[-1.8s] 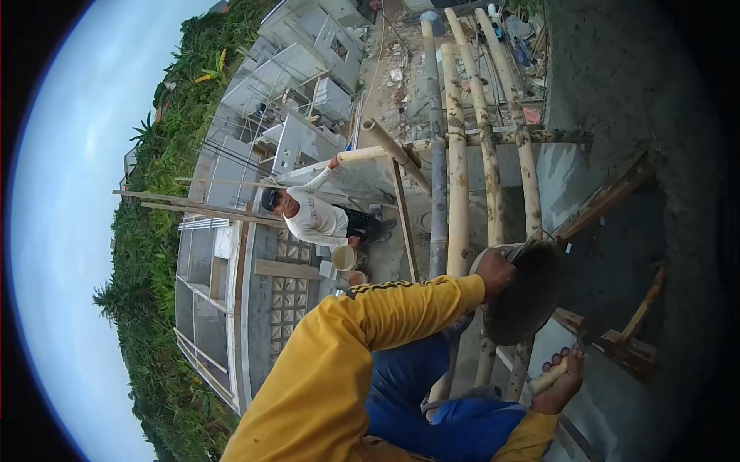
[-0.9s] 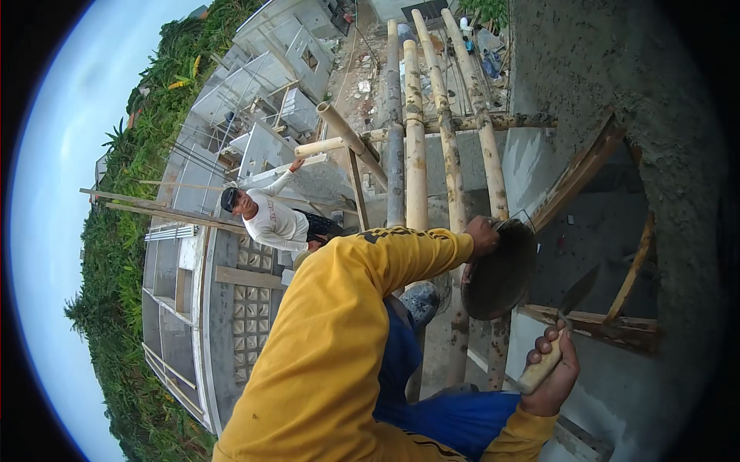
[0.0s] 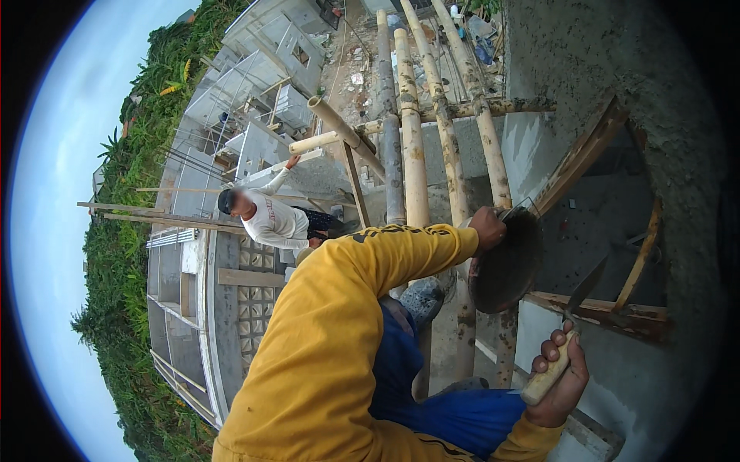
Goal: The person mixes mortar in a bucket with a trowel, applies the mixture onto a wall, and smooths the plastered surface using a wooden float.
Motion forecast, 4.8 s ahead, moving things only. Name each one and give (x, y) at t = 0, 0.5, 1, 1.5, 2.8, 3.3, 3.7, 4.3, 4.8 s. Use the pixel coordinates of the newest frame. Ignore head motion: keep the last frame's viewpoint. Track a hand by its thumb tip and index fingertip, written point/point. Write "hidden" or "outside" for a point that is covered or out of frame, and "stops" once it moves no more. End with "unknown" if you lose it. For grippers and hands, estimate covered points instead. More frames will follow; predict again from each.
dark mortar bucket: (505, 262) (506, 264) (490, 238) (495, 254) (518, 228) (518, 231) (519, 232) (516, 237) (511, 241)
steel trowel with wooden handle: (569, 316) (569, 319) (532, 304) (438, 306) (484, 320) (492, 323) stops
left hand: (498, 230)/(508, 221) (497, 229)/(504, 222) (481, 238)/(482, 233) (466, 235)/(476, 228) (491, 234)/(491, 231) (499, 225)/(503, 222) stops
right hand: (579, 339)/(572, 324) (578, 341)/(571, 326) (487, 364)/(501, 345) (401, 393)/(431, 363) (445, 403)/(460, 375) (452, 404)/(475, 374) (457, 402)/(476, 374) stops

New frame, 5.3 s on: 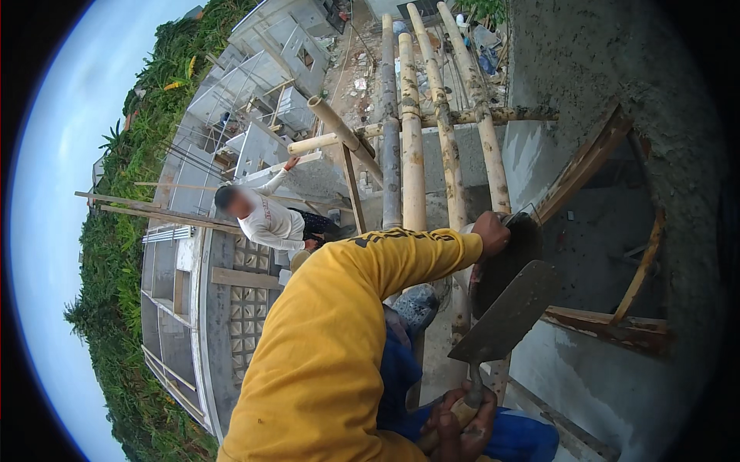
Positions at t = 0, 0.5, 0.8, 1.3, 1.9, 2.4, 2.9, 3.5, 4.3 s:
dark mortar bucket: (511, 252) (507, 248) (514, 245) (512, 253) (510, 259) (518, 243) (498, 271) (465, 205) (471, 232)
steel trowel with wooden handle: (491, 333) (488, 331) (473, 332) (459, 332) (461, 329) (491, 328) (545, 314) (504, 288) (504, 288)
left hand: (502, 232)/(509, 227) (498, 232)/(505, 226) (493, 236)/(498, 227) (489, 237)/(488, 234) (486, 237)/(484, 235) (491, 236)/(490, 233) (473, 242)/(487, 238) (458, 166)/(463, 171) (452, 190)/(451, 192)
right hand: (444, 411)/(467, 386) (444, 413)/(466, 385) (430, 414)/(449, 388) (418, 415)/(439, 391) (414, 419)/(441, 394) (443, 410)/(453, 389) (538, 365)/(552, 345) outside outside

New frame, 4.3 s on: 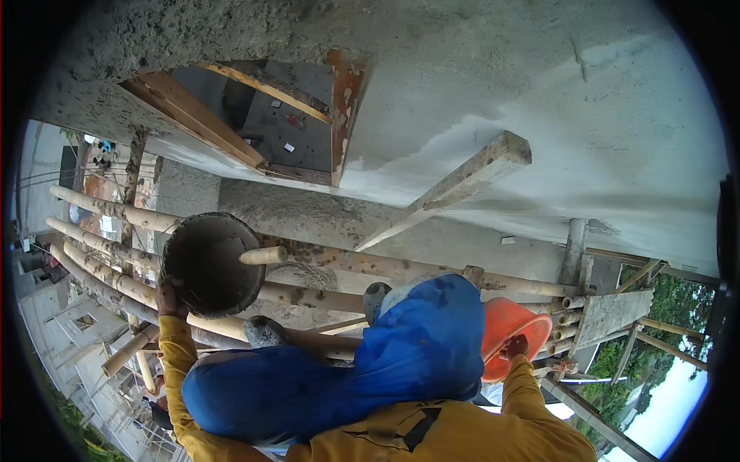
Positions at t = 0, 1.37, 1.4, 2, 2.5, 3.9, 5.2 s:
dark mortar bucket: (213, 264) (229, 265) (229, 264) (231, 252) (230, 256) (234, 264) outside
steel trowel with wooden handle: (250, 258) (250, 258) (250, 258) (250, 258) (250, 258) (250, 258) (397, 334)
clear plastic cup: hidden (213, 236) (212, 238) (310, 180) hidden hidden hidden
left hand: (172, 278)/(174, 280) (200, 276)/(206, 275) (200, 276)/(206, 275) (204, 262)/(207, 261) (198, 274)/(204, 269) (207, 290)/(210, 286) outside/(146, 449)
right hand: (512, 336)/(514, 339) (241, 235)/(238, 229) (238, 237)/(235, 232) (334, 180)/(340, 175) (575, 262)/(576, 258) (499, 280)/(491, 282) outside/(440, 413)

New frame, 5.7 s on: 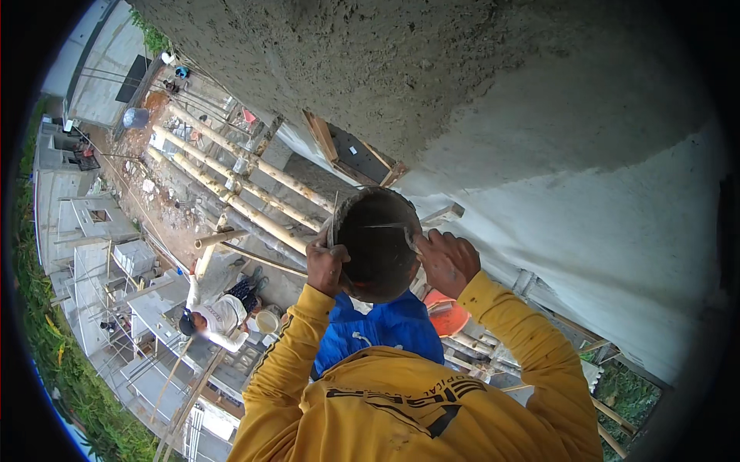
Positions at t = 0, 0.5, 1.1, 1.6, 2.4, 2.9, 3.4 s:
dark mortar bucket: (375, 244) (362, 245) (359, 257) (371, 254) (330, 253) (324, 259) (355, 274)
steel trowel with wooden handle: (395, 229) (389, 240) (389, 215) (382, 236) (384, 246) (379, 236) (383, 261)
left hand: (350, 260)/(348, 251) (332, 260)/(331, 230) (329, 274)/(329, 244) (334, 274)/(334, 239) (306, 267)/(301, 237) (301, 273)/(299, 237) (327, 295)/(323, 262)
right hand: (425, 260)/(425, 246) (411, 269)/(411, 260) (401, 237)/(404, 229) (412, 275)/(411, 263) (394, 289)/(398, 278) (382, 278)/(386, 269) (396, 300)/(402, 285)

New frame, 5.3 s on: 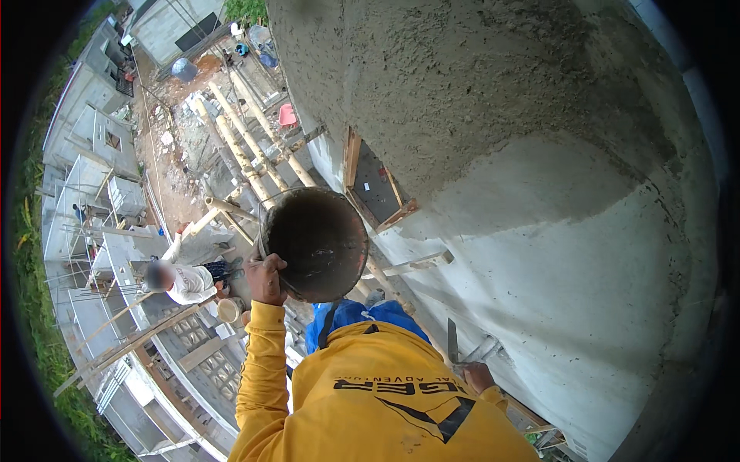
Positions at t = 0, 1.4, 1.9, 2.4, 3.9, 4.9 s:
dark mortar bucket: (313, 245) (303, 258) (255, 292) (301, 250) (255, 288) (363, 227)
steel trowel with wooden handle: (453, 350) (321, 262) (556, 168) (472, 316) (259, 229) (371, 266)
left hand: (278, 263)/(277, 236) (274, 287)/(269, 281) (224, 313)/(224, 311) (267, 270)/(266, 252) (235, 304)/(232, 297) (340, 229)/(347, 205)
right hand: (463, 362)/(463, 369) (359, 283)/(364, 262) (510, 220)/(496, 226) (463, 347)/(469, 341) (312, 225)/(318, 231) (377, 277)/(385, 269)

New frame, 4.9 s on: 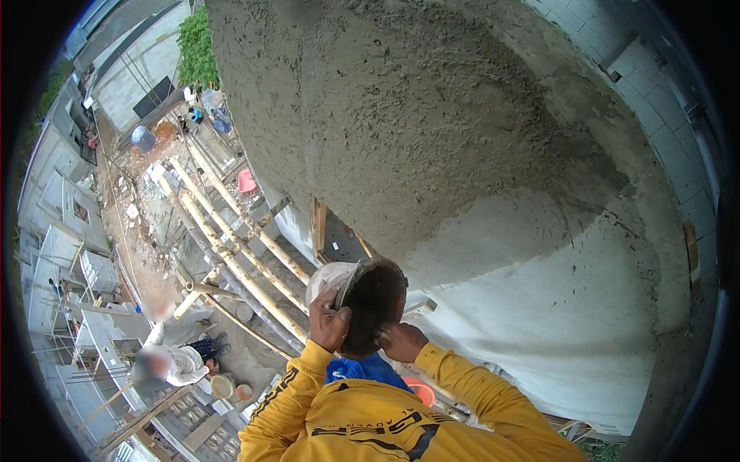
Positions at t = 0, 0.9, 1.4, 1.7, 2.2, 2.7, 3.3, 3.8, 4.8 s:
dark mortar bucket: (364, 304) (236, 299) (233, 317) (282, 282) (326, 279) (253, 295) (211, 350) (266, 276) (311, 277)
steel trowel with wooden handle: (371, 331) (218, 301) (412, 298) (361, 284) (331, 304) (293, 277) (372, 174) (374, 284) (321, 295)
left hand: (344, 309)/(345, 285) (218, 331)/(212, 323) (207, 335)/(202, 323) (253, 290)/(253, 285) (300, 286)/(299, 269) (233, 321)/(228, 320) (203, 380)/(191, 374) (232, 294)/(232, 287) (283, 290)/(282, 264)
right hand: (380, 340)/(385, 331) (265, 304)/(268, 290) (421, 322)/(423, 325) (385, 316)/(389, 300) (348, 324)/(355, 312) (328, 303)/(332, 277) (354, 205)/(348, 219) (393, 322)/(397, 306) (343, 320)/(353, 308)

